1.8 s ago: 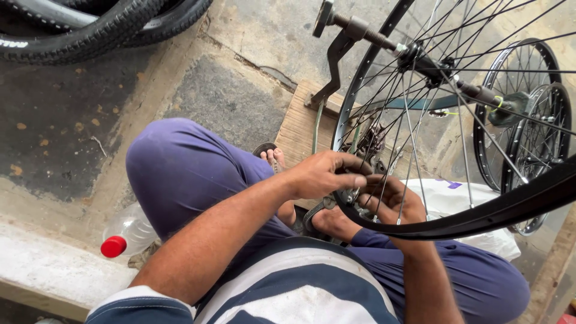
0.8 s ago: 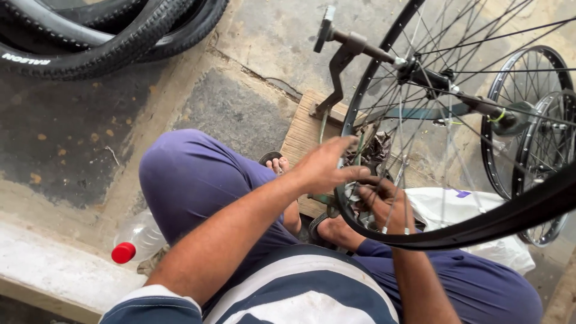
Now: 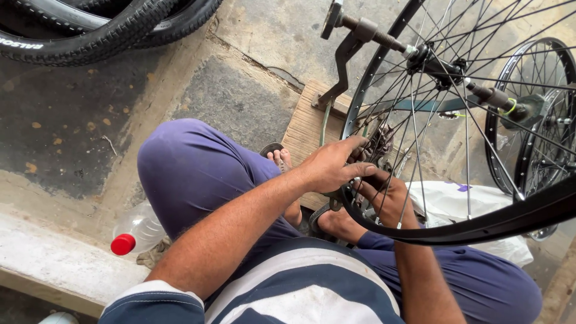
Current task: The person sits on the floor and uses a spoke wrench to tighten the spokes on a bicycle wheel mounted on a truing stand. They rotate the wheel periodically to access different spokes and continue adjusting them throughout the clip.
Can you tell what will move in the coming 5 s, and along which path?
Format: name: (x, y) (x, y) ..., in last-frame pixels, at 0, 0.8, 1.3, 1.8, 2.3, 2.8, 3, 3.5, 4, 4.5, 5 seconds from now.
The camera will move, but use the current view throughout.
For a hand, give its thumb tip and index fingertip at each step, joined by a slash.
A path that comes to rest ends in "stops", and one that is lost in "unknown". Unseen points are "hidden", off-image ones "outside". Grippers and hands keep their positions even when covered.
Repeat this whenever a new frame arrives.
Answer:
black spoked bicycle wheel: (436, 67) (438, 69) (451, 70) (468, 75) (426, 73) (565, 70) (533, 68) (457, 70) (451, 69) (462, 66) (434, 71)
round metal spoke wrench: (357, 183) (360, 187) (379, 205) (365, 197) hidden hidden hidden (369, 174) (370, 173) (371, 178) (357, 170)
left hand: (373, 169)/(365, 140) (376, 174)/(362, 148) (406, 174)/(383, 165) (401, 164)/(380, 161) (354, 157)/(349, 138) (407, 234)/(408, 205) (391, 239)/(399, 222) (337, 220)/(348, 200) (339, 213)/(348, 197) (348, 227)/(355, 208) (364, 161)/(355, 127)
right hand: (359, 184)/(356, 175) (344, 198)/(355, 177) (406, 212)/(386, 166) (374, 191)/(367, 162) (334, 161)/(341, 147) (370, 164)/(374, 155) (379, 181)/(386, 171) (376, 178)/(381, 171) (373, 177)/(378, 172) (367, 179)/(369, 165) (360, 174)/(358, 160)

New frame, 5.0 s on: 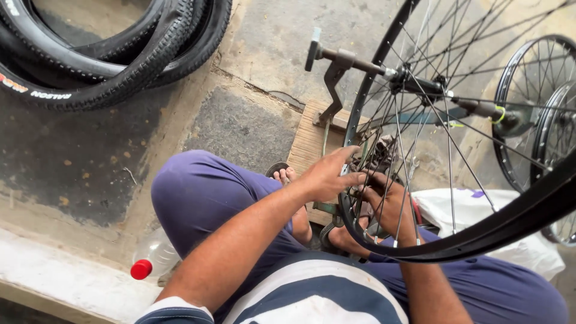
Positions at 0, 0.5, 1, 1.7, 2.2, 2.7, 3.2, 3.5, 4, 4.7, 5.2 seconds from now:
black spoked bicycle wheel: (421, 86) (421, 86) (419, 84) (432, 93) (432, 93) (427, 91) (422, 91) (418, 91) (425, 92) (376, 82) (368, 81)
round metal spoke wrench: (360, 184) (358, 185) (355, 190) (355, 202) hidden hidden hidden hidden hidden (506, 158) (388, 177)
left hand: (364, 176)/(354, 143) (365, 176)/(352, 136) (370, 182)/(359, 140) (372, 155)/(360, 134) (372, 77)/(367, 73) (376, 67)/(377, 45) (368, 62)/(372, 35) (374, 68)/(378, 39) (373, 72)/(369, 57) (351, 202)/(344, 181) (351, 205)/(348, 171)
right hand: (363, 188)/(360, 175) (354, 186)/(354, 178) (347, 186)/(356, 183) (353, 198)/(349, 181) (420, 128)/(416, 144) (434, 118)/(428, 117) (438, 109)/(439, 95) (419, 112)/(422, 90) (427, 108)/(434, 86) (454, 137)/(452, 135) (350, 176)/(354, 169)

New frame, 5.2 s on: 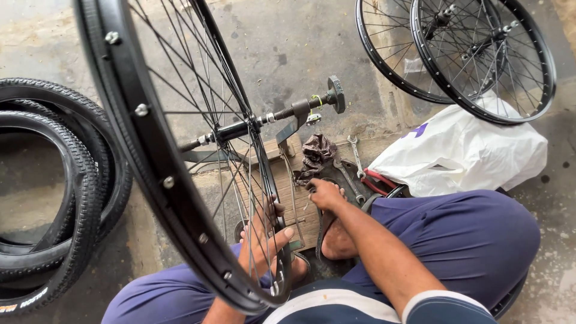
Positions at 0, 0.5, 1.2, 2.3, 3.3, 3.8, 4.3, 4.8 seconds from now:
black spoked bicycle wheel: (229, 132) (227, 136) (255, 121) (268, 106) (238, 138) stops
round metal spoke wrench: (311, 187) (302, 199) stops
red-handled pliers: (378, 182) (378, 182) (362, 160) (371, 195) (210, 226) (247, 197) (245, 194) (243, 182)
silver open-ended spanner: (356, 156) (355, 148) (379, 126) (393, 141) (430, 175) (426, 164) (409, 170) (395, 169)
left hand: (291, 235)/(278, 203) (289, 235)/(274, 202) (225, 160)/(203, 144) (229, 127)/(231, 116) (238, 231)/(230, 203) (264, 204)/(240, 169) (265, 190)/(237, 162) (260, 181)/(238, 154)
right hand: (301, 194)/(303, 185) (348, 168)/(352, 152) (359, 133)/(368, 132) (380, 174)/(381, 163) (409, 225)/(398, 196) (409, 199)/(405, 178) (393, 201)/(391, 181) (388, 199)/(383, 180)

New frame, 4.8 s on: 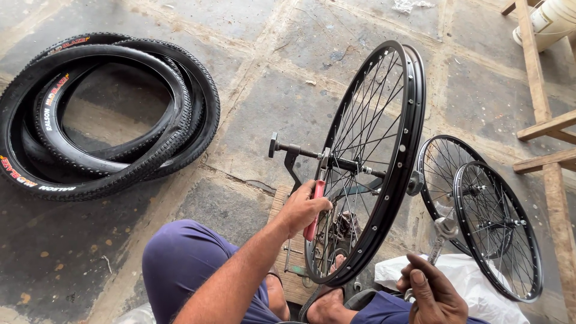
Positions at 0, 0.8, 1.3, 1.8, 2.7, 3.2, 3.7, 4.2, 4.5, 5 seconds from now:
red-handled pliers: (318, 198) (324, 192) (324, 192) (323, 190) (330, 191) (329, 190) (329, 205) (335, 196) (339, 190) (330, 190)
silver open-ended spanner: (434, 252) (396, 218) (386, 200) (395, 201) hidden hidden (372, 241) (371, 249) stops
silver open-ended spanner: hidden (359, 267) (359, 267) (359, 267) (359, 267) (359, 267) (359, 267) (356, 252) (355, 242) (382, 224)
left hand: (329, 205)/(312, 182) (317, 213)/(313, 193) (318, 217)/(309, 196) (319, 216)/(310, 197) (316, 217)/(308, 194) (314, 217)/(308, 195) (305, 215)/(309, 197) (300, 222)/(304, 213) (316, 221)/(315, 199) (315, 219)/(308, 192)
right hand: (418, 272)/(417, 259) (380, 201)/(380, 195) (374, 180)/(368, 184) (370, 188)/(361, 196) (343, 189)/(340, 196) (351, 190)/(344, 193) (363, 241)/(369, 245) (349, 255)/(360, 250) (351, 242)/(354, 241) (359, 209)/(360, 200)

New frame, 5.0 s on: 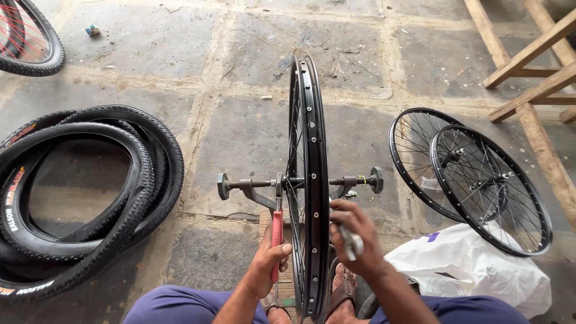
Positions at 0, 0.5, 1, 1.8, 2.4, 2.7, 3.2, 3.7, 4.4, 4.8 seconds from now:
round metal spoke wrench: (317, 270) (317, 270) (317, 270) (317, 270) (317, 270) (317, 270) (317, 270) hidden hidden (341, 231)
red-handled pliers: (277, 225) (275, 225) (275, 225) (276, 231) (316, 319) outside (371, 277) (358, 275) stops
silver open-ended spanner: (347, 238) hidden hidden (351, 231) outside (439, 290) (362, 246) (362, 253) (363, 264) (363, 264)
left hand: (288, 247)/(281, 216) (288, 248)/(283, 217) (288, 248)/(282, 217) (291, 245)/(277, 214) outside (327, 303)/(288, 249) outside/(290, 299) (303, 315)/(297, 299) (309, 319)/(299, 307) (323, 273)/(304, 196)
right hand: (329, 223)/(327, 214) (316, 233)/(316, 210) (324, 229)/(319, 209) (331, 213)/(330, 211) (377, 308)/(359, 278) (414, 267)/(394, 251) (350, 240)/(361, 237) (337, 235)/(344, 225) (309, 267)/(314, 257) (345, 205)/(342, 212)

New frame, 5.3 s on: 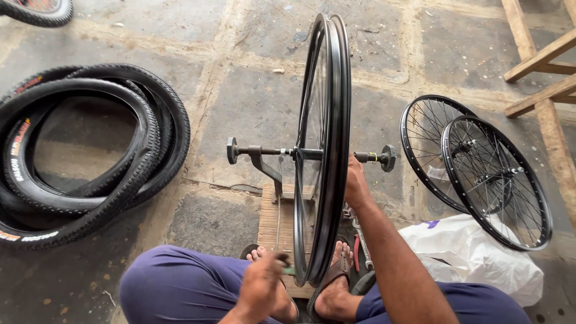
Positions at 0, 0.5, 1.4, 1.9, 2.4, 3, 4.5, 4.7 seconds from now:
black spoked bicycle wheel: (318, 155) (320, 154) (327, 152) (325, 152) (323, 152) (322, 152) (339, 149) (341, 148)
round metal spoke wrench: hidden hidden hidden (332, 170) (331, 169) (331, 170) (340, 258) (341, 251)
left hand: (287, 261)/(291, 255) (281, 266)/(288, 258) (264, 236)/(266, 231) (304, 302)/(290, 271) (300, 289)/(299, 269) (303, 289)/(300, 269) (314, 230)/(304, 205) (315, 230)/(305, 206)
right hand: (337, 159)/(328, 160) (339, 155)/(331, 163) (335, 146)/(334, 152) (336, 149)/(333, 156) (336, 148)/(332, 156) (336, 149)/(333, 155) (333, 254)/(330, 248) (328, 252)/(333, 245)

